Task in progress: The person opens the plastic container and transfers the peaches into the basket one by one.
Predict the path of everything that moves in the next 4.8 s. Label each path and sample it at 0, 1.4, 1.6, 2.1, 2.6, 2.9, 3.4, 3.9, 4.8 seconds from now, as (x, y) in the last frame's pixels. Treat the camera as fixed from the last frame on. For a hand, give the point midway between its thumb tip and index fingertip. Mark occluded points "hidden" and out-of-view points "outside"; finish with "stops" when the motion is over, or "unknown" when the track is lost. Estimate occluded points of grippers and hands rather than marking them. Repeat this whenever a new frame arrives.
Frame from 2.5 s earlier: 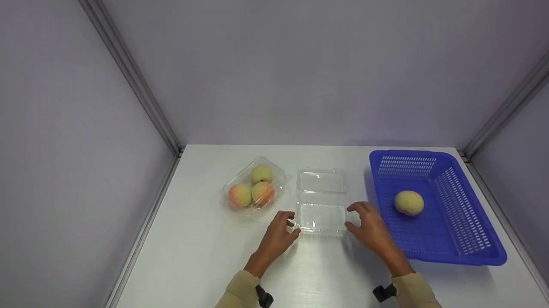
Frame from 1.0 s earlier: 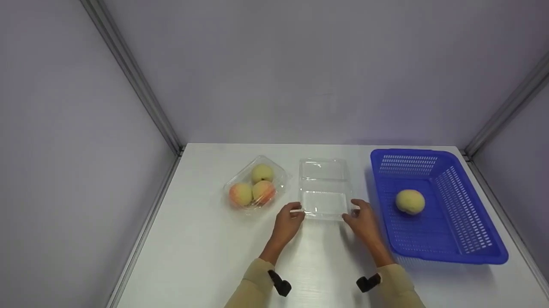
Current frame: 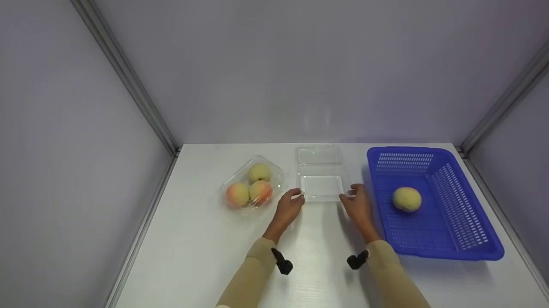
left hand: (302, 192) (301, 186) (300, 187) (296, 192) (289, 193) (277, 191) (260, 192) (245, 194) (233, 200)
right hand: (347, 189) (344, 184) (344, 184) (344, 182) (332, 180) (322, 179) (302, 181) (293, 176) (281, 171)

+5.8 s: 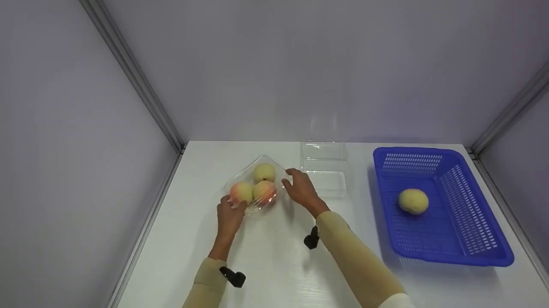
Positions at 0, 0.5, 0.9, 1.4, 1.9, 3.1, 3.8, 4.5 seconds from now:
clear plastic container with three peaches: (256, 186) (257, 189) (257, 192) (258, 195) (260, 201) (271, 216) (281, 223) (296, 226)
left hand: (238, 197) (238, 200) (237, 202) (237, 204) (237, 208) (245, 220) (254, 225) (268, 223)
right hand: (285, 174) (287, 178) (288, 183) (287, 186) (289, 194) (300, 211) (310, 221) (326, 225)

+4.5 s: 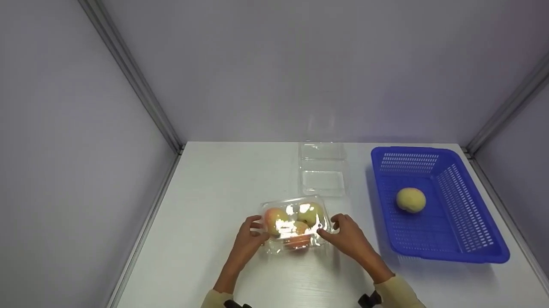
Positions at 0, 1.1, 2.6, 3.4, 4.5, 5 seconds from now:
clear plastic container with three peaches: (295, 225) (316, 222) (323, 217) stops
left hand: (267, 223) (288, 217) (294, 209) (289, 210) (289, 228) (290, 230)
right hand: (325, 225) (346, 226) (353, 222) (339, 213) (288, 226) (288, 229)

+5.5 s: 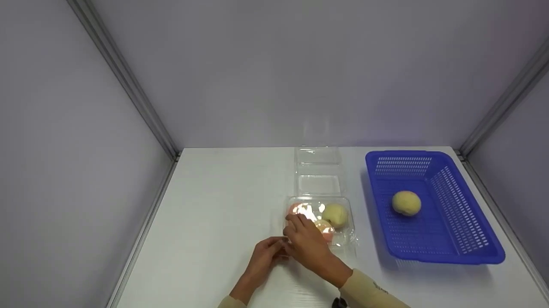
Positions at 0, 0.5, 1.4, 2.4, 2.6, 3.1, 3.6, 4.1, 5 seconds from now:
left hand: (287, 237) (287, 236) (287, 236) (286, 236) (286, 237) (286, 237) (286, 233) (288, 232) (313, 223)
right hand: (286, 235) (287, 235) (286, 233) (284, 231) (285, 233) (288, 235) (319, 227) (353, 223) (357, 223)

